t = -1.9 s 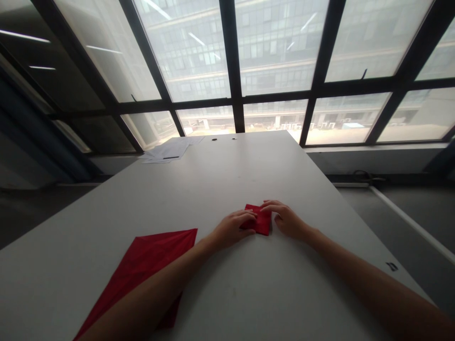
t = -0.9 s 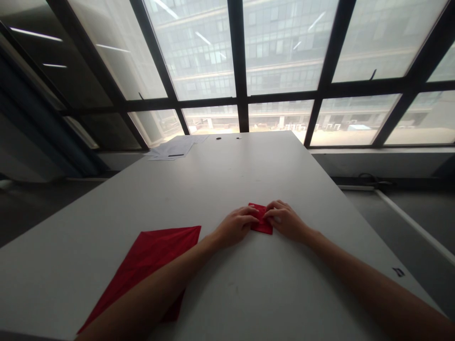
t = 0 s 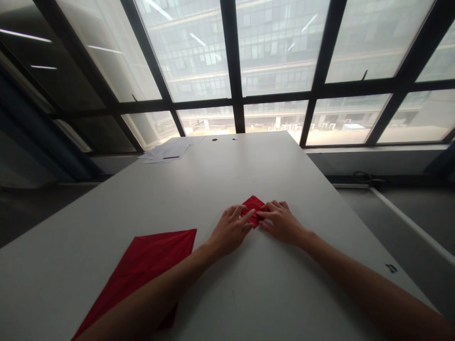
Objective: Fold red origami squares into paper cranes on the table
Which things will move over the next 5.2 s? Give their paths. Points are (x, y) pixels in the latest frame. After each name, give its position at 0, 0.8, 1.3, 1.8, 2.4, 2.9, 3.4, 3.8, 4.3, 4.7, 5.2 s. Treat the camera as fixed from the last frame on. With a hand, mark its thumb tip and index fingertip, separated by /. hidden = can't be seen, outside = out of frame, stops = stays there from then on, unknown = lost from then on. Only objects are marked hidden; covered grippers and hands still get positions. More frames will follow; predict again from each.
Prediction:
small folded red origami paper: (254, 210) (259, 217) (259, 218) (255, 218) (254, 218) (251, 219) (258, 219) (254, 216) (249, 215) (256, 218) (257, 219)
left hand: (252, 223)/(255, 210) (252, 225)/(259, 221) (252, 225)/(259, 220) (254, 226)/(258, 214) (254, 226)/(259, 209) (248, 217)/(249, 202) (253, 224)/(256, 207) (252, 221)/(253, 206) (243, 212)/(239, 199) (256, 228)/(260, 216) (251, 223)/(253, 216)
right hand: (261, 223)/(256, 218) (269, 211)/(269, 209) (269, 213)/(264, 212) (261, 221)/(256, 222) (253, 229)/(251, 229) (256, 226)/(254, 230) (263, 217)/(256, 212) (254, 231)/(252, 210) (253, 233)/(250, 214) (258, 220)/(256, 219) (270, 208)/(265, 205)

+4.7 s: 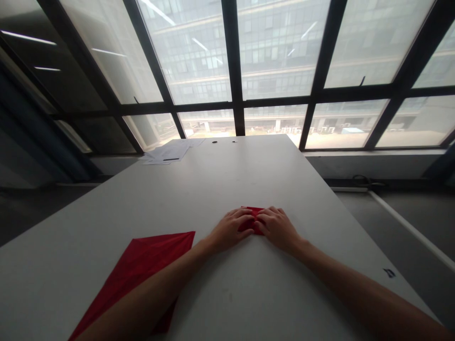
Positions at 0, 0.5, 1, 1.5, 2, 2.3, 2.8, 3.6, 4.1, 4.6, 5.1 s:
left hand: (255, 231)/(259, 219) (250, 226)/(252, 219) (249, 227)/(253, 218) (246, 223)/(249, 208) (246, 222)/(249, 209) (245, 218)/(247, 216) (245, 215)/(245, 218) (254, 231)/(259, 216) (256, 235)/(265, 219) (248, 225)/(249, 208) (247, 221)/(252, 206)
right hand: (256, 223)/(255, 222) (268, 211)/(264, 208) (268, 214)/(261, 204) (269, 213)/(264, 209) (270, 210)/(268, 212) (271, 209)/(269, 211) (270, 206)/(269, 209) (262, 225)/(254, 216) (264, 219)/(261, 218) (267, 232)/(253, 214) (264, 229)/(251, 214)

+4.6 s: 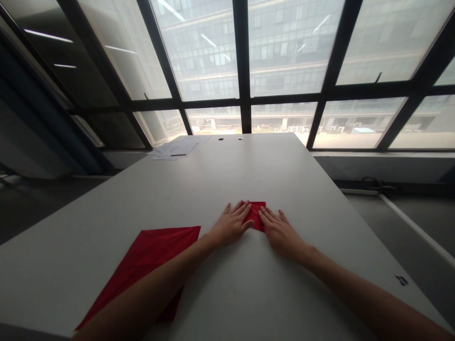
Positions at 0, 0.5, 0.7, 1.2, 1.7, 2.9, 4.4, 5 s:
left hand: (253, 222)/(254, 206) (251, 218)/(257, 204) (255, 224)/(259, 209) (256, 224)/(254, 206) (257, 227)/(256, 206) (251, 219)/(254, 210) (251, 222)/(253, 224) (247, 214)/(249, 214)
right hand: (272, 230)/(258, 212) (269, 227)/(256, 212) (273, 215)/(267, 202) (259, 231)/(269, 211) (256, 226)/(262, 205) (273, 219)/(261, 212) (276, 212)/(264, 209) (278, 217)/(265, 206)

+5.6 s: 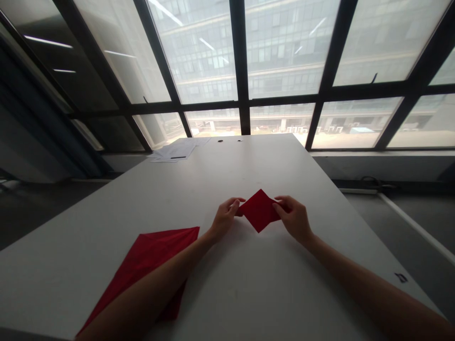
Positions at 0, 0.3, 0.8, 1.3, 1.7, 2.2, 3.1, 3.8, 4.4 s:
small folded red origami paper: (259, 210) (260, 215) (261, 218) (255, 217) (263, 223) (263, 227) (258, 233) (255, 234) (249, 226)
left hand: (240, 201)/(245, 201) (246, 212)/(253, 202) (257, 227)/(261, 224) (246, 214)/(247, 206) (255, 222)/(260, 219) (256, 227)/(264, 220) (252, 223)/(259, 214) (251, 221)/(251, 205) (246, 216)/(243, 210)
right hand: (275, 204)/(274, 200) (274, 209)/(274, 208) (270, 217)/(260, 213) (265, 222)/(262, 218) (272, 211)/(271, 213) (272, 215)/(270, 214) (262, 225)/(262, 233) (262, 231)/(259, 234) (261, 232)/(253, 228)

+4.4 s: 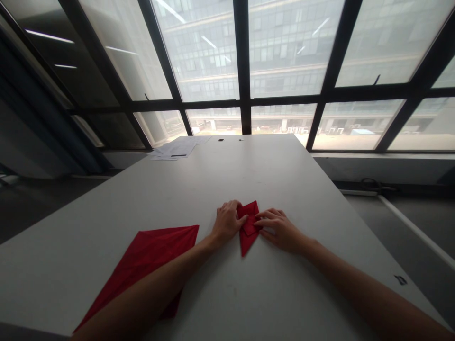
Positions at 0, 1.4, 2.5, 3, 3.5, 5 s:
small folded red origami paper: (249, 225) (260, 225) (257, 223) (259, 222) (261, 224) (259, 228)
left hand: (246, 215)/(243, 209) (261, 238)/(270, 222) (250, 216)/(256, 207) (247, 215)/(252, 207) (247, 213)/(248, 213) (249, 213)/(253, 215)
right hand: (261, 232)/(253, 227) (264, 220)/(258, 208) (267, 221)/(260, 208) (270, 217)/(268, 209) (274, 213)/(271, 213) (271, 216)/(268, 216)

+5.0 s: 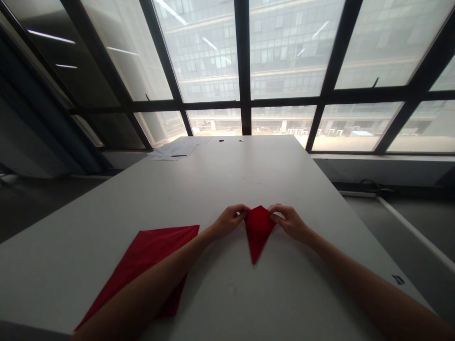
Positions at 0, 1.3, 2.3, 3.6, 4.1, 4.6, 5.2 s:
small folded red origami paper: (259, 228) (262, 227) (264, 219) (269, 217) (267, 216) (268, 222) (267, 207)
left hand: (249, 213)/(253, 215) (257, 238)/(269, 222) (260, 247)/(270, 224) (258, 230)/(266, 222) (246, 213)/(251, 209) (250, 218)/(256, 213) (254, 209)/(248, 196)
right hand: (270, 216)/(268, 217) (268, 214)/(264, 206) (271, 216)/(269, 204) (275, 213)/(273, 209) (275, 214)/(274, 208) (274, 215)/(274, 213) (271, 200)/(274, 203)

